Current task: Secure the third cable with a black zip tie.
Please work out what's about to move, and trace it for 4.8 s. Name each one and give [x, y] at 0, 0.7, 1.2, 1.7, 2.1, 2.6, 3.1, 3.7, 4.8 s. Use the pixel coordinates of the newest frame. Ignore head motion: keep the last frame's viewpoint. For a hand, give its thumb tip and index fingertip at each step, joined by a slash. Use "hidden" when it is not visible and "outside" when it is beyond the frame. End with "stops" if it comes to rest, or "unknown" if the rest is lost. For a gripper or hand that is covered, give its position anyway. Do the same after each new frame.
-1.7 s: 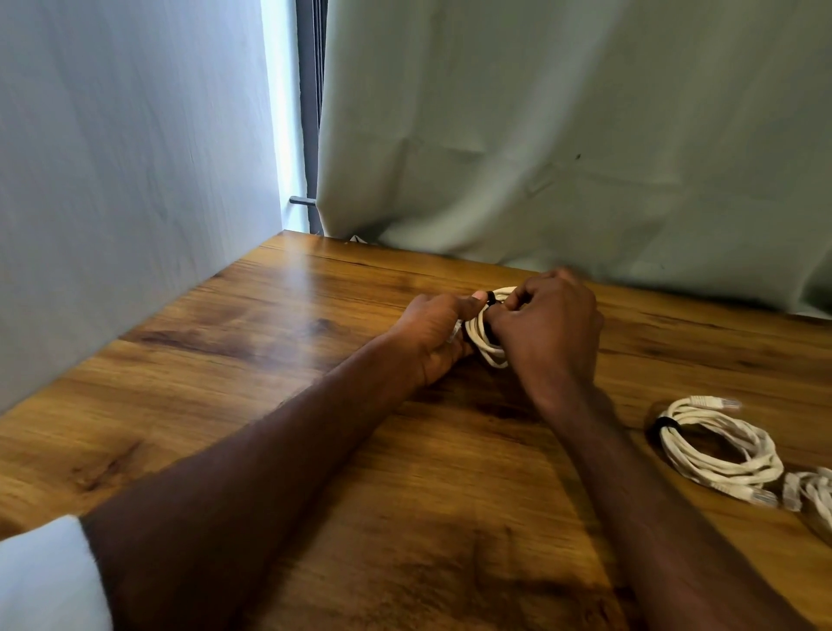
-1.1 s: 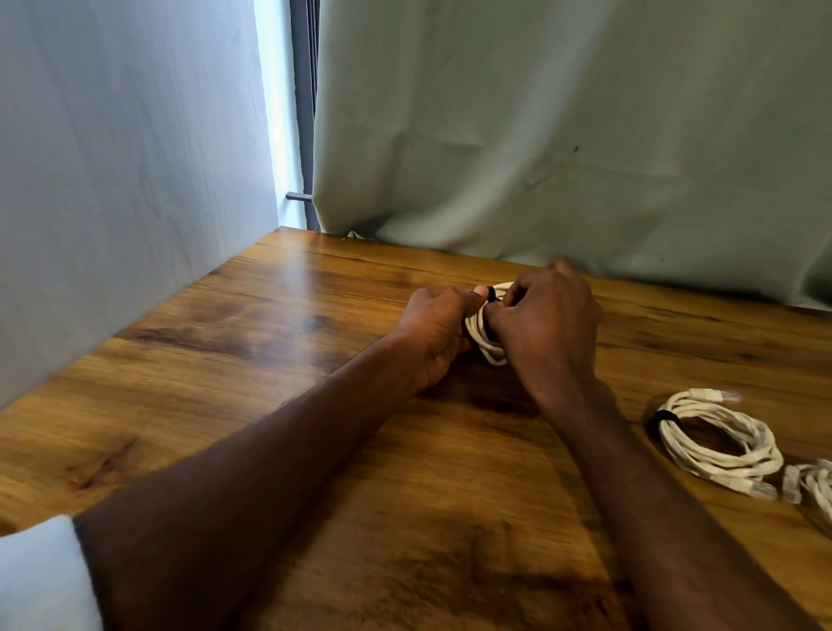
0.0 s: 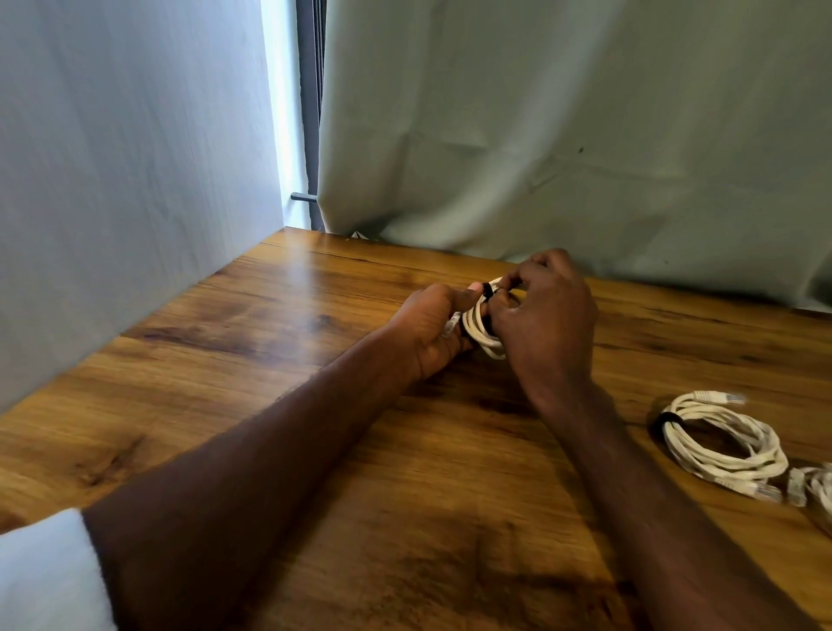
right hand: [500, 293]/[505, 280] [499, 290]/[506, 279] [494, 304]/[506, 302] [497, 305]/[505, 305] [498, 303]/[510, 302] [495, 303]/[517, 298] [499, 306]/[516, 303] [497, 301]/[511, 292] [496, 295]/[508, 288]

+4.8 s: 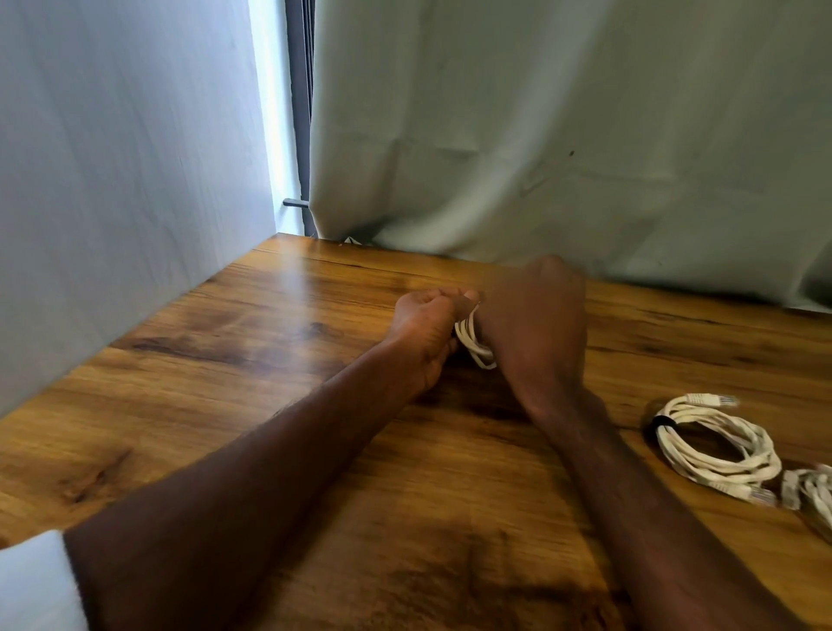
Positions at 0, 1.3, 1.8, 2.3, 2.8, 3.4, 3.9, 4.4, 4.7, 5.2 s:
coiled white cable with black tie: [474, 333] [479, 314] [474, 315] [477, 313] [478, 312] [478, 305] stops
left hand: [471, 300]/[478, 300] [466, 298]/[476, 294] [464, 298]/[464, 283] [471, 297]/[467, 285] [473, 301]/[472, 289] [464, 298]/[463, 283] stops
right hand: [488, 300]/[500, 293] [492, 287]/[498, 283] [489, 284]/[494, 272] [490, 291]/[504, 287] [494, 292]/[505, 287] [491, 295]/[502, 276] [484, 297]/[489, 279] [487, 292]/[488, 273] stops

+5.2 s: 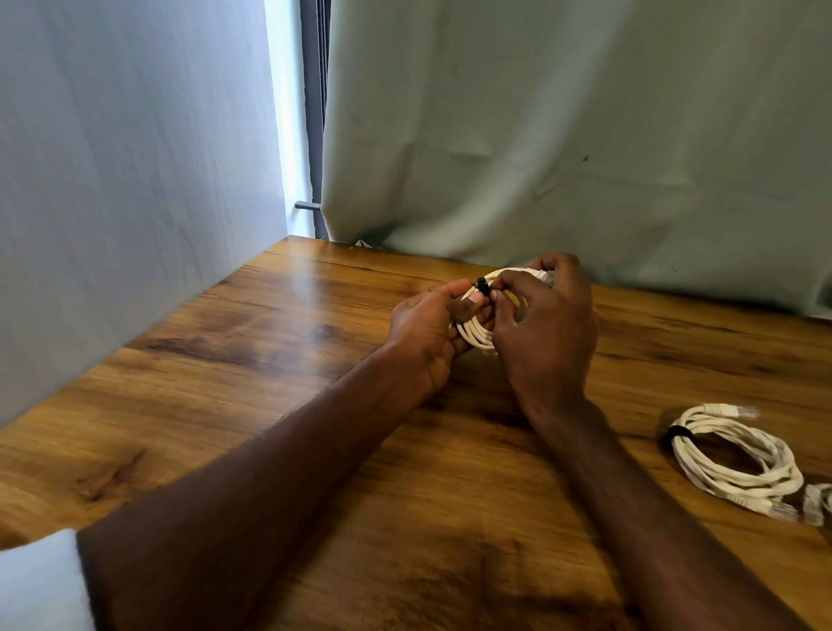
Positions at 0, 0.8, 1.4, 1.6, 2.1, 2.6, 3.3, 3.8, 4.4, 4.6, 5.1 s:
coiled white cable with black tie: [489, 310] [505, 315] [503, 318] [505, 319] [495, 318] [501, 323] [477, 293] [478, 296] [489, 290] [497, 292] [484, 302]
left hand: [477, 305]/[474, 287] [482, 302]/[482, 289] [477, 308]/[489, 298] [478, 309]/[488, 299] [471, 302]/[482, 291] [479, 303]/[489, 295] [458, 246]/[463, 268] [465, 249]/[471, 272] [456, 274]/[471, 255] [464, 261]/[483, 256] [464, 257]/[476, 276]
right hand: [500, 293]/[501, 277] [507, 289]/[506, 269] [508, 294]/[504, 274] [506, 293]/[505, 277] [503, 301]/[498, 275] [500, 302]/[506, 280] [514, 273]/[501, 266] [523, 256]/[490, 270] [520, 276]/[494, 259] [526, 278]/[510, 266] [523, 273]/[495, 270]

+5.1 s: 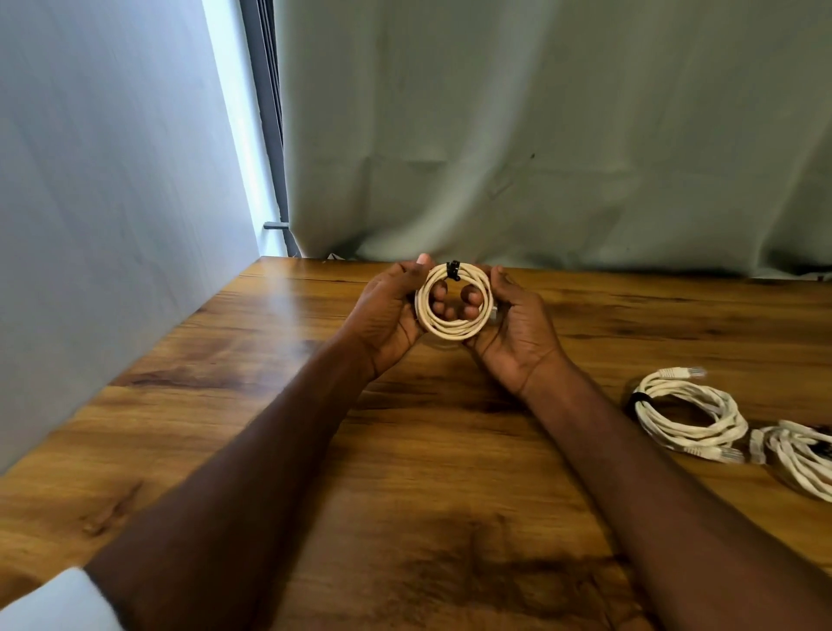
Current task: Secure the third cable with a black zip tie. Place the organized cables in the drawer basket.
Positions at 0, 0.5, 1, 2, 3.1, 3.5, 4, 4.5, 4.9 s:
coiled white cable with black tie: [454, 301] [455, 311] [442, 299] [786, 498] outside outside outside stops
coiled white cable with black strap: [689, 414] [689, 414] [689, 414] [689, 414] [689, 414] [689, 414] [689, 414] [676, 408] outside
loosely coiled white cable: [799, 457] [799, 457] [799, 457] [799, 457] outside outside outside outside outside
left hand: [429, 260]/[443, 277] [433, 294]/[434, 280] [410, 296]/[425, 273] [726, 456]/[699, 443] outside outside outside [668, 422]/[616, 419] [775, 465]/[728, 435]
right hand: [486, 269]/[460, 269] [478, 277]/[465, 272] [460, 321]/[441, 289] [822, 447]/[822, 412] unknown

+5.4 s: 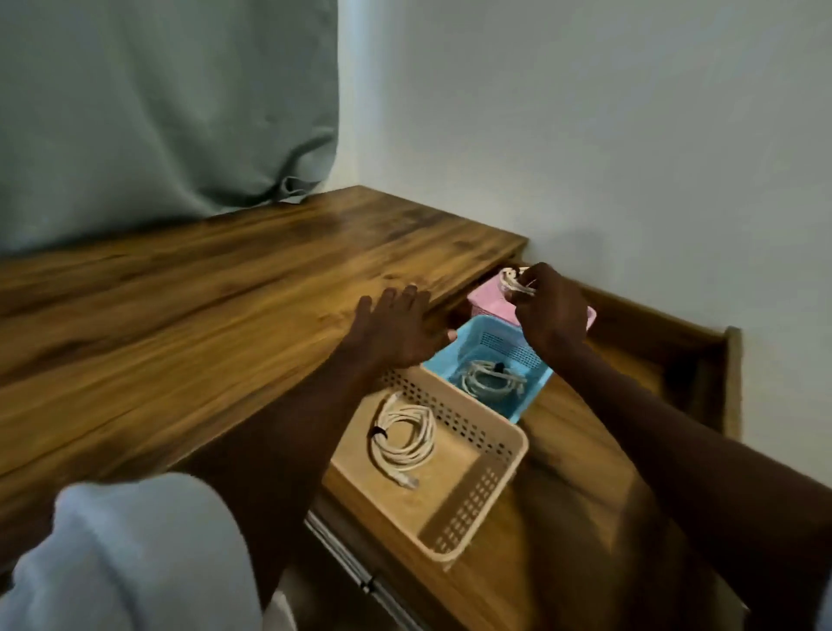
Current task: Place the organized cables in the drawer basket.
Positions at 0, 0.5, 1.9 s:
coiled white cable with black strap: [516, 282] hidden [499, 303]
wooden desk drawer: [566, 462] [566, 462] [471, 397]
left hand: [455, 333]/[427, 287] [461, 350]/[431, 284] [540, 431]/[455, 325]
right hand: [519, 298]/[519, 282] [518, 315]/[524, 313] [544, 395]/[534, 307]

